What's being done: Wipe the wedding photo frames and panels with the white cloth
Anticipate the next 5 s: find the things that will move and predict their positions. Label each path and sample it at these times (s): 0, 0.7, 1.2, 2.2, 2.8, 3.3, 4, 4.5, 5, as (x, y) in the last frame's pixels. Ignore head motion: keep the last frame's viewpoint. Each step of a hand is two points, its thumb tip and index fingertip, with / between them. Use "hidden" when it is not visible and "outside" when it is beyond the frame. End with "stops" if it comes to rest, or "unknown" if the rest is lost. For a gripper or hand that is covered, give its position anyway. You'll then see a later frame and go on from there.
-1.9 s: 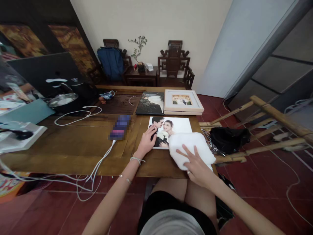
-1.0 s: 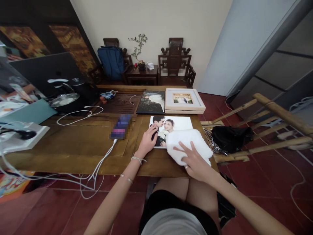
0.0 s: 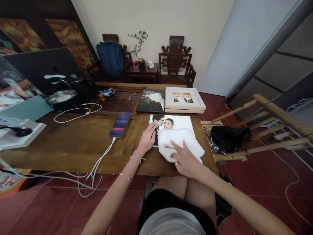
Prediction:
white cloth: (180, 144) (176, 130) (182, 126) (174, 120) (188, 119) (192, 141) (189, 132) (180, 127) (178, 131)
right hand: (179, 163)/(170, 162) (171, 142)/(165, 140) (176, 135)/(171, 132) (167, 126)/(163, 125) (187, 127)/(182, 128) (192, 156)/(187, 158) (187, 145)/(181, 144) (178, 137)/(173, 138) (174, 142)/(168, 140)

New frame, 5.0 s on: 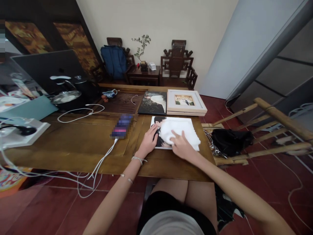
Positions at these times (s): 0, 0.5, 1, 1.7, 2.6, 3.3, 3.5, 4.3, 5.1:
white cloth: (179, 133) (177, 129) (177, 130) (177, 125) (178, 122) (193, 129) (194, 147) (188, 129) (176, 119)
right hand: (175, 144)/(169, 142) (173, 137)/(167, 136) (170, 141)/(165, 139) (169, 136)/(164, 133) (166, 126)/(166, 128) (185, 135)/(185, 137) (188, 163)/(189, 169) (178, 135)/(176, 136) (166, 121)/(166, 124)

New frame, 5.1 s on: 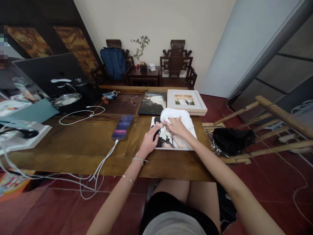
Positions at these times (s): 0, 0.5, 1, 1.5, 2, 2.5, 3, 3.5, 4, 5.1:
white cloth: (177, 119) (186, 145) (173, 126) (183, 135) (171, 121) (192, 139) (211, 137) (224, 130) (198, 142) (195, 143)
white wedding photo panel with gold stand: (173, 133) (173, 133) (173, 133) (173, 133) (173, 133) (171, 133) (190, 118) (178, 132) hidden (172, 135)
left hand: (159, 135)/(161, 127) (158, 134)/(160, 126) (154, 131)/(155, 122) (158, 134)/(160, 127) (158, 134)/(161, 127) (156, 130)/(154, 121) (157, 128)/(153, 121) (155, 129)/(158, 132) unknown
right hand: (166, 121)/(166, 124) (177, 158)/(178, 161) (163, 134)/(163, 134) (174, 142)/(175, 145) (161, 122)/(163, 126) (179, 151)/(182, 153) (198, 126)/(202, 123) (215, 133)/(225, 131) (199, 157)/(198, 164) (194, 158)/(188, 162)

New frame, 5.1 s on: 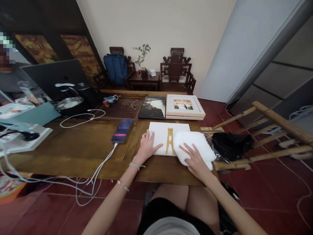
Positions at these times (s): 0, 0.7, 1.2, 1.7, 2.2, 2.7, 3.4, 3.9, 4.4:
white cloth: (194, 148) (190, 136) (190, 137) (190, 132) (195, 145) (189, 128) (196, 148) (189, 127) (195, 146)
right hand: (192, 163)/(186, 166) (190, 149)/(184, 149) (189, 149)/(182, 148) (190, 143)/(183, 142) (195, 157)/(186, 155) (179, 134)/(180, 135) (189, 156)/(185, 156) (181, 130)/(182, 133) (186, 152)/(184, 153)

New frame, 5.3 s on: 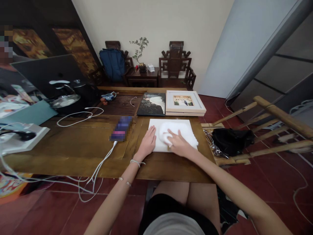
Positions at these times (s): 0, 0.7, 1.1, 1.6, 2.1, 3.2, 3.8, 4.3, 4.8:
white cloth: (178, 135) (176, 146) (171, 125) (176, 137) (169, 121) (189, 120) (199, 151) (188, 123) (196, 149)
right hand: (171, 144)/(166, 143) (169, 157)/(165, 157) (165, 136)/(157, 133) (172, 146)/(165, 144) (161, 123)/(158, 123) (187, 123)/(181, 123) (203, 163)/(194, 164) (186, 133)/(180, 132) (199, 160)/(190, 162)

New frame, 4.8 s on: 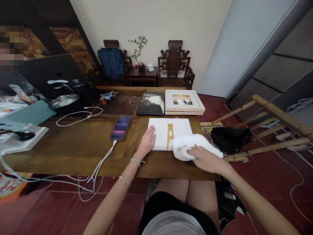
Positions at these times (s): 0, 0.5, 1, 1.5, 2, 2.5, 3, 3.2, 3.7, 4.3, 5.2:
white cloth: (195, 148) (180, 128) (179, 133) (179, 144) (174, 121) (175, 145) (168, 125) (166, 136) (172, 122) (191, 120) (188, 120)
left hand: (156, 135)/(157, 128) (156, 135)/(157, 128) (155, 134)/(157, 128) (156, 133)/(157, 127) (154, 133)/(157, 127) (154, 133)/(158, 127) (151, 129)/(153, 122) (148, 127)/(151, 120) (157, 134)/(158, 127) stops
right hand: (197, 158)/(189, 160) (175, 141)/(167, 139) (177, 144)/(168, 143) (173, 157)/(166, 155) (168, 130)/(162, 127) (166, 157)/(162, 155) (158, 137)/(156, 134) (159, 152)/(156, 152) (165, 128)/(161, 127) (187, 120)/(183, 120) (179, 122)/(181, 124)

